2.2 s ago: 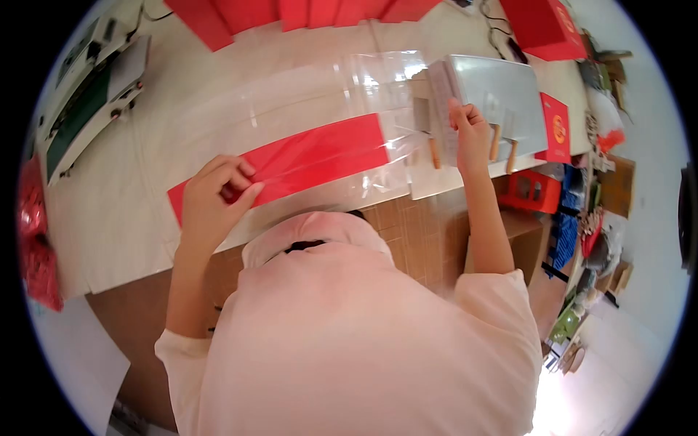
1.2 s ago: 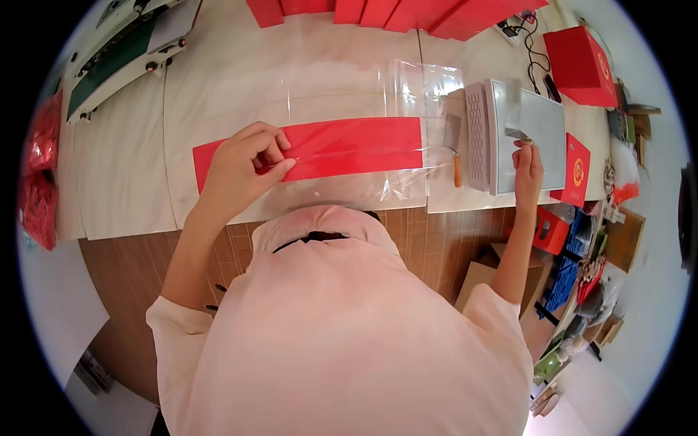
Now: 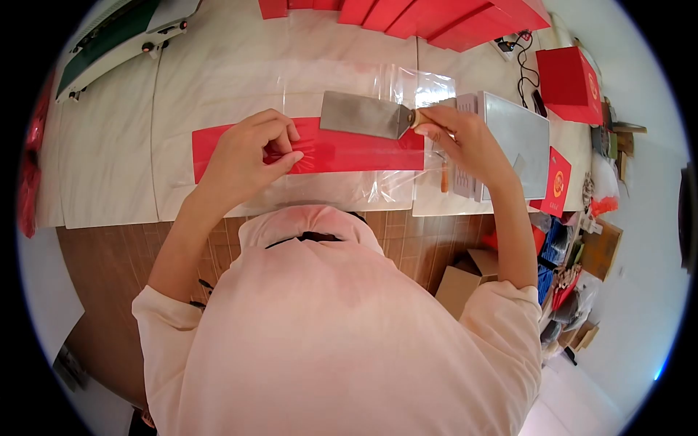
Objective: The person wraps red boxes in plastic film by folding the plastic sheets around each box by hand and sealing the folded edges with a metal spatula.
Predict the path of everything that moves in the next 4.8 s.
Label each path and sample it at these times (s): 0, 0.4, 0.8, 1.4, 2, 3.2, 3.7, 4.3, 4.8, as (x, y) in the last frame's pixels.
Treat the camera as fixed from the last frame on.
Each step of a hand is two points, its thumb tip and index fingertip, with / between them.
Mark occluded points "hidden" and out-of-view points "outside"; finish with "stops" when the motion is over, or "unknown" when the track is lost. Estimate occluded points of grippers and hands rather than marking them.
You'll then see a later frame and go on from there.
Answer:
red box in clear plastic film: (311, 146) (315, 145) (322, 146) (323, 147) (301, 146) (290, 149) (260, 151) (271, 149) (274, 145)
metal spatula with wooden handle: (384, 118) (394, 154) (389, 168) (414, 165) (382, 171) (329, 116) (303, 162) (239, 193) (225, 153)
left hand: (293, 157)/(277, 157) (295, 157)/(278, 156) (296, 157)/(279, 154) (297, 155)/(278, 155) (292, 159)/(278, 157) (212, 134)/(212, 133) (155, 147)/(158, 139) (157, 147)/(164, 140) (171, 142)/(185, 158)
right hand: (424, 129)/(422, 117) (405, 203)/(408, 202) (388, 212)/(399, 219) (409, 202)/(419, 213) (420, 207)/(423, 189) (382, 129)/(382, 114) (366, 160)/(368, 147) (297, 193)/(295, 173) (283, 165)/(286, 146)

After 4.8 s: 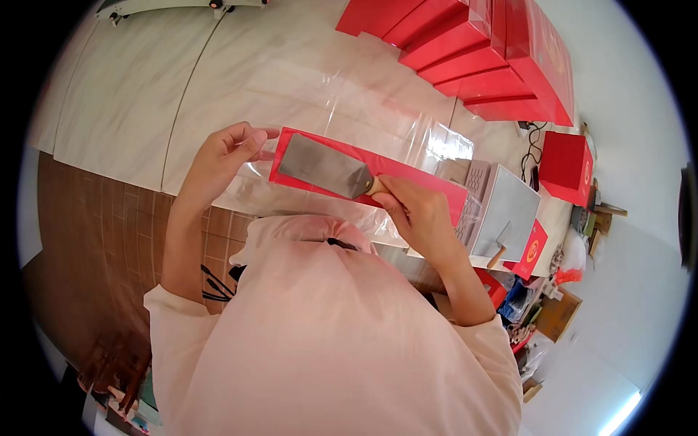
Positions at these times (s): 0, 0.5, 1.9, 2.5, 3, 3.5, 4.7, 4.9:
red box in clear plastic film: (371, 178) (376, 182) (369, 176) (338, 174) (354, 176) (372, 181) stops
metal spatula with wooden handle: (340, 173) (436, 159) (356, 205) (308, 167) (378, 161) (386, 200) (497, 248) (497, 248)
left hand: (263, 129)/(264, 150) (262, 135)/(252, 157) (253, 135)/(254, 155) (257, 132)/(256, 159) (252, 132)/(255, 158) (252, 139)/(253, 163) (213, 135)/(230, 133) (257, 155)/(260, 145)
right hand: (374, 198)/(379, 183) (449, 189)/(454, 181) (390, 217)/(391, 207) (358, 187)/(360, 178) (408, 188)/(413, 184) (411, 225)/(416, 217) (497, 208)/(482, 200) (493, 206)/(466, 204)

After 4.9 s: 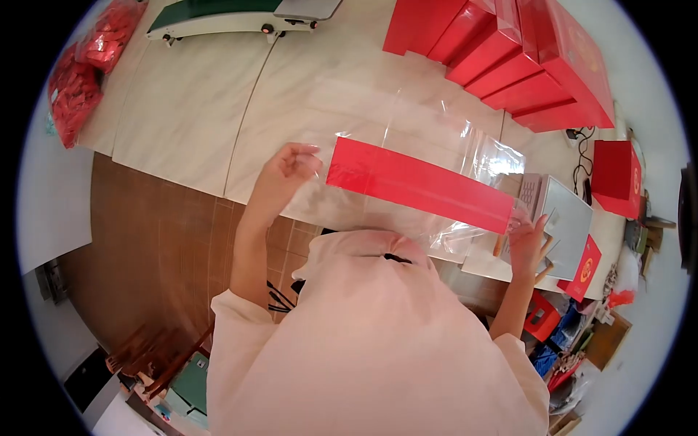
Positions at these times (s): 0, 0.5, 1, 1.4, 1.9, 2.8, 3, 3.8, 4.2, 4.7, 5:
red box in clear plastic film: (420, 185) (424, 185) (450, 195) (459, 196) (462, 198) (450, 189) (399, 176) (375, 163) (409, 187) (451, 208) (451, 208)
left hand: (315, 158)/(317, 152) (301, 146)/(296, 165) (295, 136)/(307, 148) (318, 151)/(312, 158) (313, 152)/(308, 160) (280, 142)/(294, 154) (246, 158)/(269, 169) (238, 146)/(277, 124) (266, 157)/(290, 133) (372, 196)/(352, 169) (510, 253)/(507, 243)
right hand: (540, 213)/(514, 211) (521, 219)/(512, 226) (550, 233)/(535, 224) (509, 216)/(501, 217) (515, 212)/(505, 228) (546, 214)/(544, 210) (452, 193)/(473, 164) (433, 231)/(477, 186) (429, 230)/(455, 201) (553, 270)/(558, 275) (546, 265)/(547, 268)

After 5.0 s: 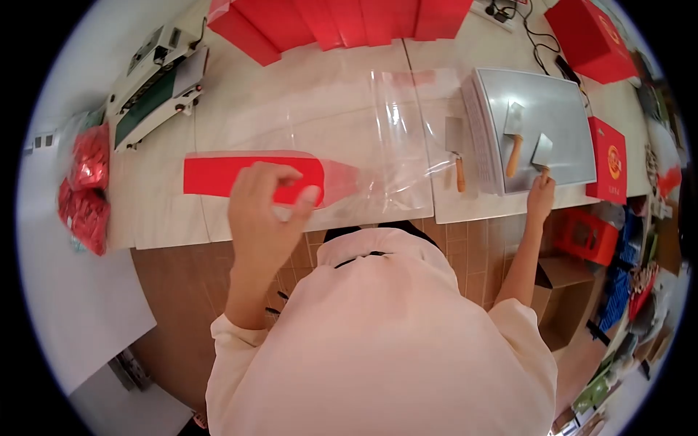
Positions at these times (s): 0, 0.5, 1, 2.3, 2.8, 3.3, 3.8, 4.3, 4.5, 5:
metal spatula with wooden handle: (543, 161) (432, 166) (375, 190) (386, 205) (339, 205) (335, 180) (332, 179) (535, 124) (551, 159) (541, 160)
left hand: (308, 188)/(293, 180) (308, 183)/(299, 192) (302, 182)/(292, 188) (293, 194)/(286, 189) (282, 174)/(276, 167) (279, 164)/(271, 151) (298, 177)/(296, 174) (150, 197)/(151, 182) (160, 192)/(173, 174) (170, 183)/(195, 159)
right hand: (537, 174)/(543, 179) (464, 191)/(469, 175) (413, 206)/(415, 193) (424, 231)/(421, 209) (374, 221)/(371, 201) (369, 192)/(366, 172) (362, 191)/(360, 175) (551, 150)/(546, 158) (553, 164)/(546, 171) (330, 217)/(348, 180)

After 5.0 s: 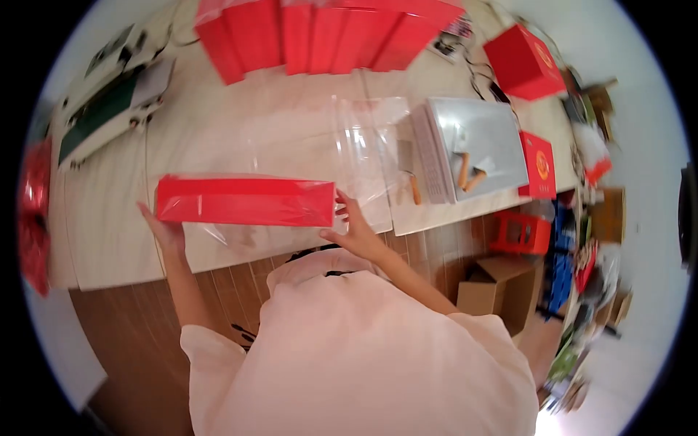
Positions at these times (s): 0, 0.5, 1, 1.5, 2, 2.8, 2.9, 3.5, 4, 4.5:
red box in clear plastic film: (246, 202) (233, 197) (236, 194) (237, 192) (257, 187) (249, 190) (245, 193) (239, 192) (238, 191) (247, 192)
metal spatula with wooden handle: (464, 155) (464, 155) (464, 155) (464, 155) (463, 151) (375, 168) (370, 169) (349, 175) (318, 168) (341, 167)
left hand: (138, 202)/(165, 176) (213, 297)/(234, 269) (147, 159)/(168, 138) (135, 228)/(151, 210) (195, 182)/(204, 180) (322, 181)/(311, 193) (310, 183)/(302, 197) (283, 177)/(272, 174) (269, 197)/(272, 186) (268, 196)/(272, 184)
right hand: (322, 232)/(334, 197) (244, 150)/(252, 138) (315, 254)/(311, 252) (318, 187)/(313, 187) (467, 164)/(474, 166) (413, 174)/(413, 161) (409, 175)/(409, 162) (387, 173)/(385, 164) (354, 166)/(349, 162) (381, 166)/(377, 163)

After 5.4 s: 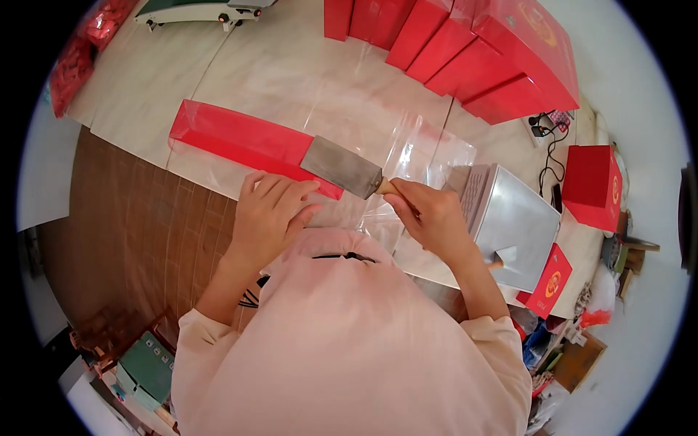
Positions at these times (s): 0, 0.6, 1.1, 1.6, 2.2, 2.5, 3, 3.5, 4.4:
red box in clear plastic film: (256, 145) (259, 139) (253, 134) (252, 134) (260, 142) (260, 141) (248, 134) (261, 138) (241, 144)
metal spatula with wooden handle: (354, 173) (340, 183) (393, 199) (311, 202) (355, 195) (273, 216) (230, 145) (327, 171) (148, 121)
left hand: (313, 204)/(315, 185) (308, 190)/(302, 184) (321, 168)/(307, 160) (320, 157)/(311, 148) (263, 95)/(265, 101) (141, 112)/(165, 97) (149, 124)/(189, 93) (150, 129)/(183, 101) (174, 118)/(204, 102)
right hand: (388, 198)/(393, 188) (372, 202)/(379, 190) (435, 222)/(437, 215) (366, 218)/(370, 207) (396, 222)/(402, 214) (353, 226)/(357, 214) (315, 174)/(320, 168) (375, 213)/(385, 208) (218, 120)/(227, 111)

